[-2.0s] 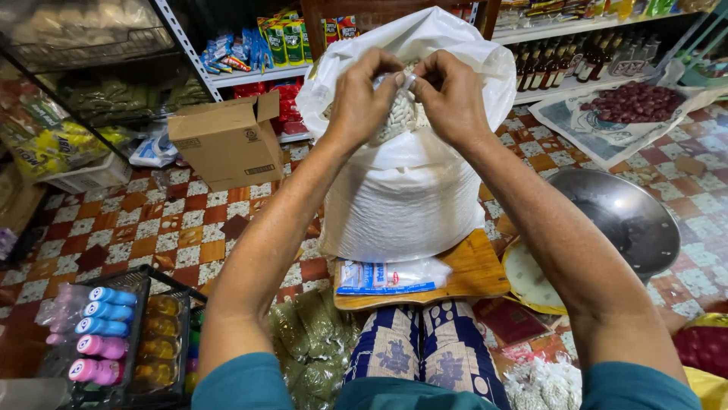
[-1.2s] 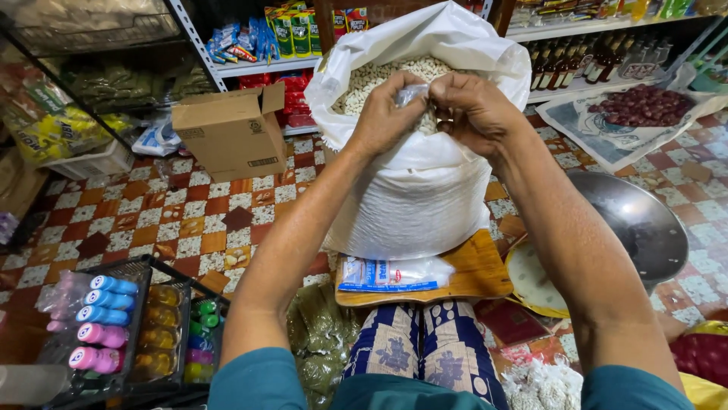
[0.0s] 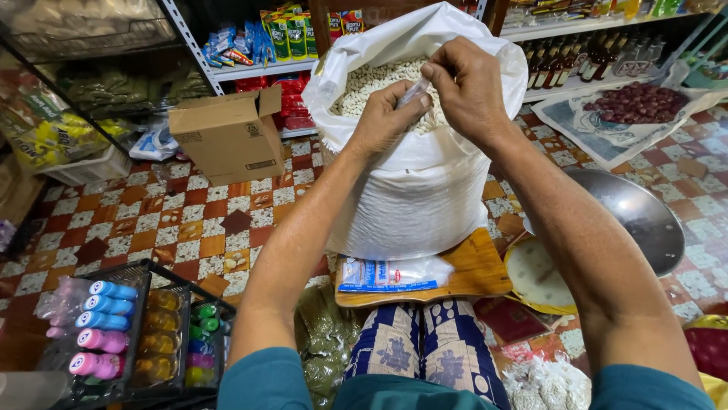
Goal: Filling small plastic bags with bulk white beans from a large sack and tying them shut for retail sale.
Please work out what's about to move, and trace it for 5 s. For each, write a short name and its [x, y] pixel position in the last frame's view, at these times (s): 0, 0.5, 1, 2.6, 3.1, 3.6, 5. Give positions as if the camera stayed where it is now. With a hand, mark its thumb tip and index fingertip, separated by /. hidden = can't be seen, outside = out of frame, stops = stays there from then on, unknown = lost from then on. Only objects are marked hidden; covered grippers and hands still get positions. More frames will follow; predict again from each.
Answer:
small clear plastic bag filled with white beans: [416, 108] [434, 102] [401, 105] hidden hidden hidden [413, 97]
left hand: [429, 101]/[425, 106] [440, 102]/[439, 103] [410, 63]/[405, 62] unknown
right hand: [427, 65]/[433, 74] [444, 42]/[452, 51] [406, 88]/[398, 65] unknown

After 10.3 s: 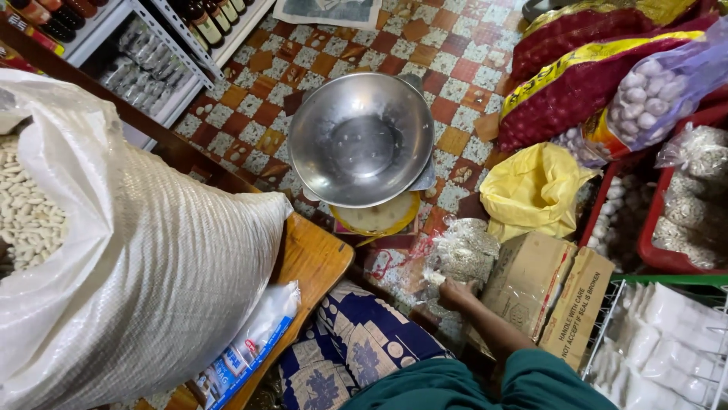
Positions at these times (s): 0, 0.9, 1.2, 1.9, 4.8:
small clear plastic bag filled with white beans: [437, 279] [434, 306] hidden hidden hidden
right hand: [442, 287]/[440, 286] [408, 267]/[410, 266] [370, 263]/[366, 265] [294, 294]/[284, 289] unknown

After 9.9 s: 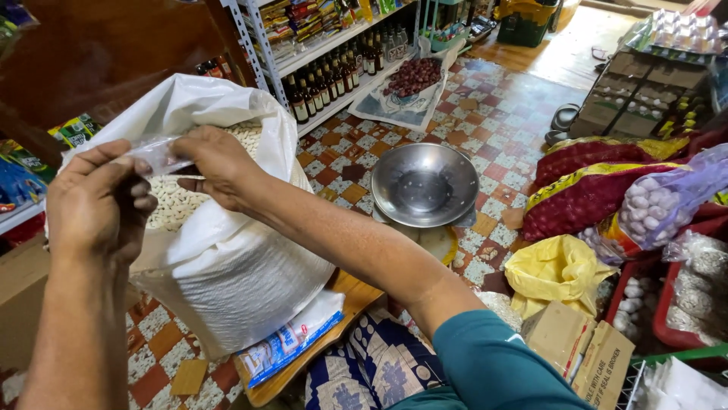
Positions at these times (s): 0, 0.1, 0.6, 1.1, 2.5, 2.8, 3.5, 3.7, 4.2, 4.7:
empty clear plastic bag: [155, 156] [164, 154] [161, 143] [130, 87] hidden hidden [188, 94] [179, 89] [201, 113] [197, 132]
left hand: [133, 161]/[126, 149] [158, 170]/[143, 149] [130, 174]/[154, 154] [139, 129]/[106, 85] unknown
right hand: [166, 147]/[178, 142] [171, 137]/[186, 136] [170, 144]/[169, 115] [159, 155]/[156, 154] unknown

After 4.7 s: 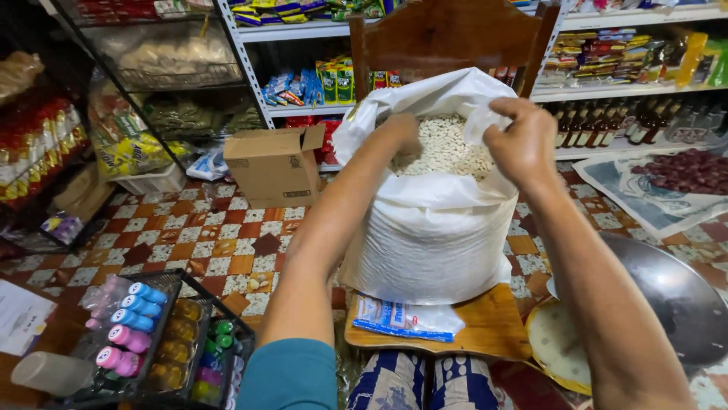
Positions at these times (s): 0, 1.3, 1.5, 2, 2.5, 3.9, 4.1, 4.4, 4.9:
empty clear plastic bag: [482, 122] [517, 85] [512, 93] [527, 117] [522, 126] hidden hidden hidden hidden
left hand: [419, 154]/[413, 148] [468, 164]/[437, 174] [464, 142]/[463, 149] [465, 138]/[460, 145] [450, 144]/[452, 140] [484, 326]/[483, 327] [476, 328]/[473, 329] [464, 327]/[464, 326] [448, 201]/[452, 179]
right hand: [494, 131]/[490, 110] [530, 106]/[533, 75] [525, 117]/[534, 86] [533, 136]/[541, 105] [529, 140]/[536, 111] unknown

